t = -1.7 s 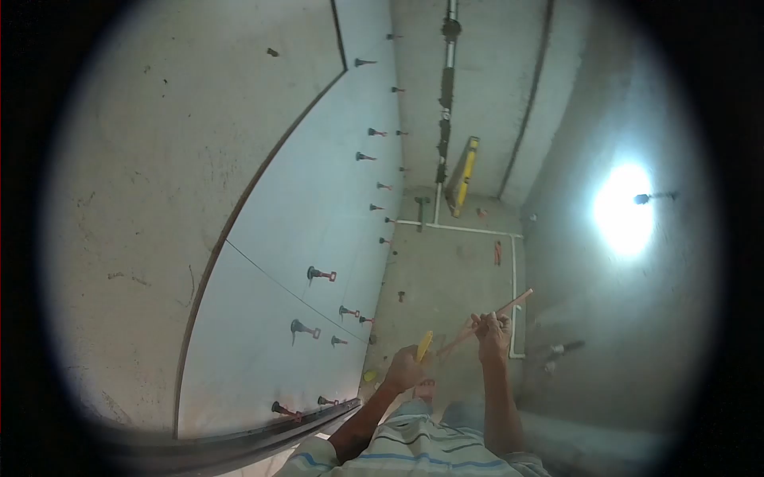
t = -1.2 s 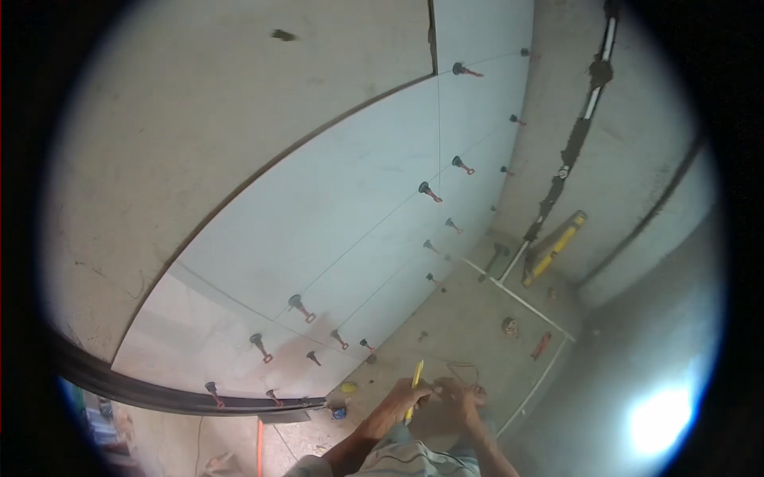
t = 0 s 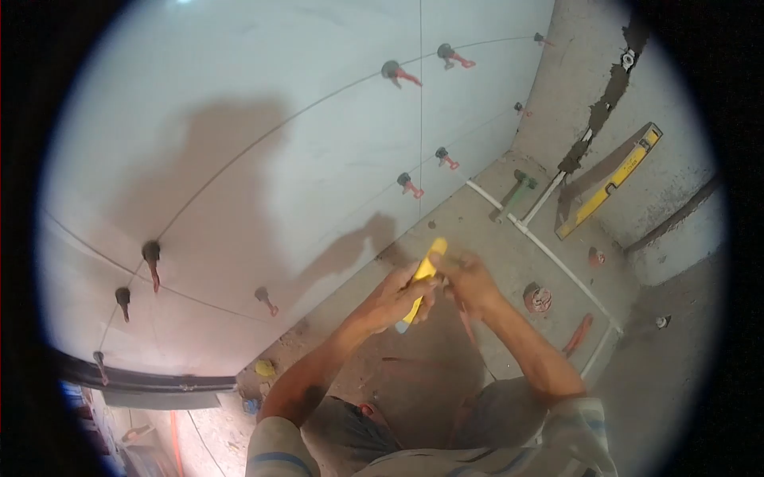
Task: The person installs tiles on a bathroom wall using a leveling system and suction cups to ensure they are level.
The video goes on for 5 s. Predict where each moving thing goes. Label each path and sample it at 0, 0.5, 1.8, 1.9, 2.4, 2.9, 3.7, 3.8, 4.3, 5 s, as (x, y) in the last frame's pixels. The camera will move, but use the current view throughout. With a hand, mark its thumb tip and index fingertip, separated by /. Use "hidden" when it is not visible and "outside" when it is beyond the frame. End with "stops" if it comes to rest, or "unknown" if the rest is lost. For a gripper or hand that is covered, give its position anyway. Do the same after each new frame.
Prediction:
yellow utility knife: (423, 280) (441, 261) (419, 278) (405, 275) (428, 288) (433, 290) (428, 295) (429, 296) (433, 295) (432, 305)
long red plastic strap: (466, 322) (457, 323) (444, 334) (456, 330) (477, 329) (472, 332) (475, 333) (471, 333) (463, 341) (462, 345)
left hand: (429, 279)/(435, 277) (436, 302)/(444, 273) (427, 288)/(421, 265) (414, 284)/(404, 266) (425, 298)/(423, 285) (422, 305)/(420, 294) (420, 309)/(415, 298) (423, 308)/(417, 301) (424, 313)/(420, 304) (422, 324)/(421, 312)
right hand: (434, 256)/(431, 261) (456, 227)/(441, 234) (437, 270)/(435, 267) (450, 267)/(448, 256) (464, 281)/(450, 263) (459, 290)/(442, 269) (463, 288)/(447, 263) (458, 292)/(442, 267) (453, 299)/(437, 275) (443, 309)/(431, 290)

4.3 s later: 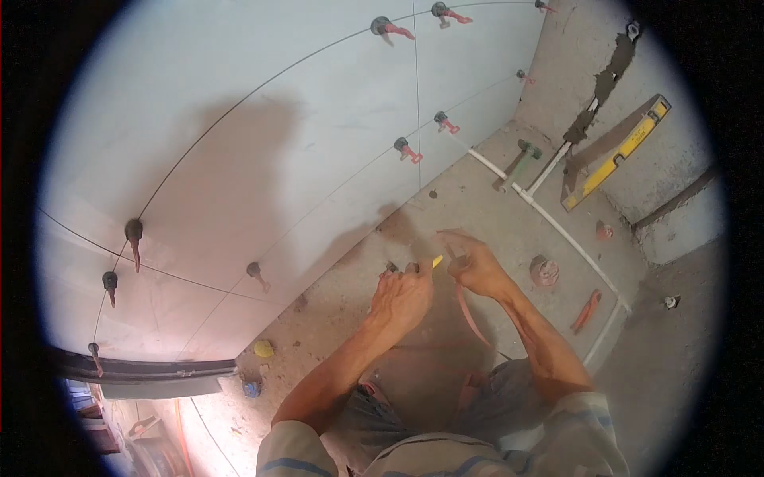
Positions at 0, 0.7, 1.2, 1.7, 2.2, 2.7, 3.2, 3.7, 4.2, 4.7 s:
yellow utility knife: (433, 262) (432, 275) (433, 274) (403, 268) (408, 260) (416, 256) (433, 265) (437, 263) (420, 262) (405, 262)
long red plastic strap: (467, 314) (466, 319) (467, 317) (482, 301) (482, 304) (480, 302) (496, 299) (493, 307) (477, 312) (478, 298)
left hand: (423, 282)/(419, 273) (421, 296)/(420, 282) (421, 294)/(422, 281) (398, 281)/(392, 273) (412, 260)/(409, 255) (420, 259)/(422, 253) (431, 275)/(428, 260) (433, 275)/(427, 264) (425, 293)/(425, 274) (401, 274)/(395, 269)
right hand: (455, 267)/(437, 241) (445, 279)/(431, 258) (443, 277)/(429, 261) (457, 250)/(450, 235) (473, 245)/(467, 230) (462, 249)/(456, 238) (471, 251)/(464, 237) (460, 252)/(447, 237) (444, 273)/(427, 260) (464, 256)/(461, 242)

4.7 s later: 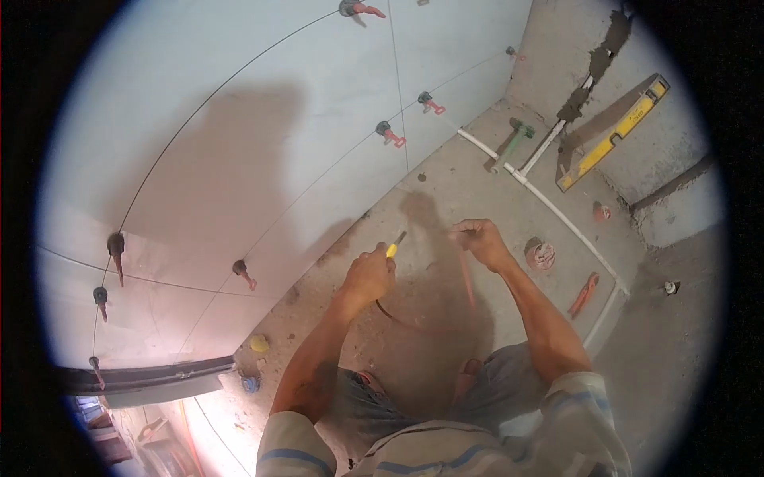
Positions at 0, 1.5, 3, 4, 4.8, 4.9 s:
yellow utility knife: (390, 252) (407, 263) (428, 251) (383, 263) (383, 226) (402, 240)
long red plastic strap: (469, 286) (489, 282) (492, 279) (479, 298) (468, 284) (465, 288)
left hand: (387, 265)/(381, 259) (402, 279)/(400, 270) (423, 268)/(417, 260) (392, 247)/(386, 251) (390, 237)/(382, 232) (402, 249)/(397, 237)
right hand: (453, 243)/(450, 228) (451, 237)/(441, 221) (451, 240)/(431, 218) (451, 235)/(444, 218) (444, 240)/(435, 223) (449, 239)/(437, 228)

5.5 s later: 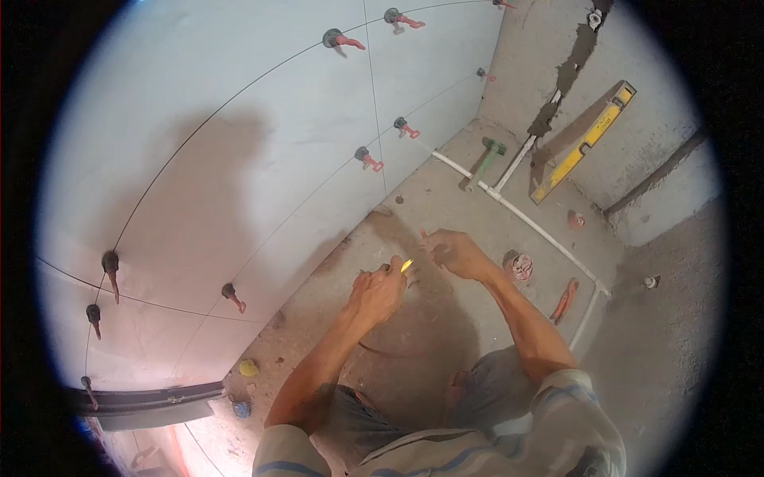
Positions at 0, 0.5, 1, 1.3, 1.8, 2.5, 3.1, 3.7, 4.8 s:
yellow utility knife: (403, 267) (410, 270) (408, 280) (411, 282) (390, 290) (409, 278) (415, 278) (378, 271) (384, 278)
long red plastic strap: (446, 280) (439, 306) (428, 320) (432, 315) (445, 314) (439, 298) (428, 298) (435, 295) (419, 259)
left hand: (403, 278)/(393, 271) (400, 285)/(397, 276) (405, 298)/(403, 283) (403, 301)/(397, 289) (386, 304)/(381, 295) (405, 289)/(397, 282) (406, 297)/(400, 288) (380, 277)/(374, 279) (403, 272)/(406, 272)
right hand: (438, 256)/(424, 244) (430, 265)/(408, 245) (416, 283)/(403, 275) (422, 276)/(411, 265) (434, 259)/(424, 244) (439, 264)/(423, 252) (429, 271)/(410, 255) (440, 255)/(427, 229) (429, 233)/(422, 218)

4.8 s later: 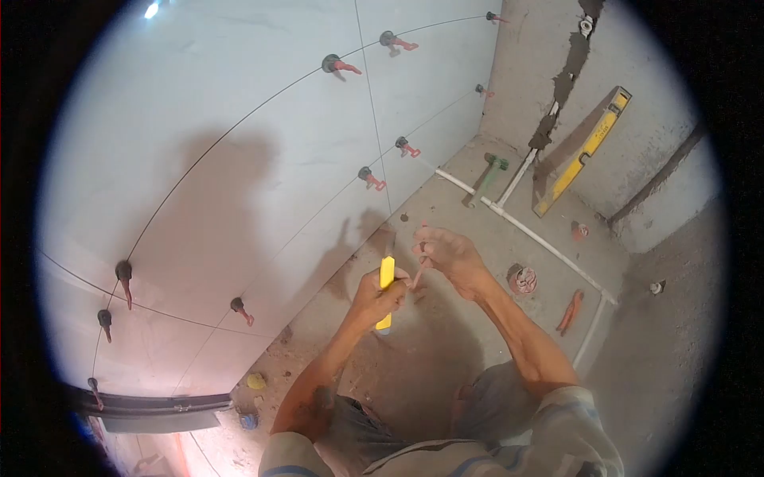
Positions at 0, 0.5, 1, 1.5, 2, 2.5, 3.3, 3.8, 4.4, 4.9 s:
yellow utility knife: (386, 292) (395, 273) (407, 274) (408, 280) (408, 286) (379, 311) (394, 269) (405, 278) (406, 278) (417, 287)
long red plastic strap: (419, 273) (447, 295) (442, 300) (433, 311) (432, 298) (433, 304) (426, 279) (439, 270) (439, 296) (447, 311)
left hand: (404, 286)/(407, 286) (400, 281)/(392, 270) (400, 287)/(393, 281) (408, 297)/(403, 284) (404, 305)/(400, 290) (388, 312)/(383, 301) (396, 279)/(395, 257) (404, 287)/(399, 275) (403, 290)/(393, 286) (405, 310)/(405, 297)
right hand: (427, 249)/(421, 234) (436, 258)/(421, 240) (429, 267)/(407, 252) (427, 278)/(409, 268) (427, 272)/(410, 262) (435, 273)/(425, 257) (448, 243)/(451, 240) (443, 253)/(436, 237) (437, 274)/(419, 251) (421, 280)/(411, 272)

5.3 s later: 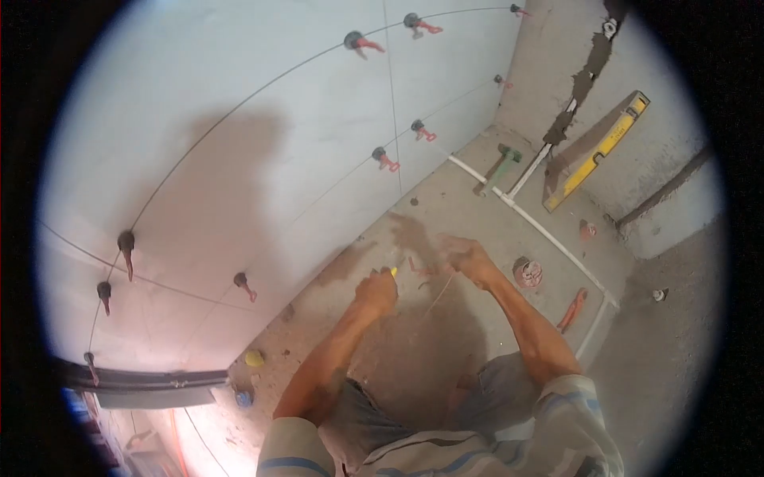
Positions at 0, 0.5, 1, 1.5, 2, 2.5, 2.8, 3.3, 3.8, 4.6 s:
yellow utility knife: (392, 273) (390, 250) (407, 257) (414, 259) (415, 278) (391, 258) (421, 284) (409, 260) (415, 263) (403, 292)
long red plastic strap: (442, 292) (426, 252) (446, 282) (439, 306) (429, 319) (441, 291) (437, 289) (438, 280) (448, 301) (447, 315)
left hand: (389, 286)/(383, 280) (396, 253)/(393, 259) (407, 266)/(400, 260) (410, 270)/(403, 268) (410, 289)/(411, 275) (391, 267)/(386, 269) (442, 282)/(435, 279) (410, 267)/(401, 262) (409, 273)/(400, 269) (410, 297)/(409, 290)
right hand: (443, 257)/(437, 244) (443, 233)/(441, 221) (451, 243)/(440, 222) (446, 256)/(428, 231) (426, 264)/(408, 248) (446, 247)/(443, 237) (444, 236)/(446, 233) (447, 250)/(440, 235) (445, 261)/(427, 241) (430, 269)/(422, 257)

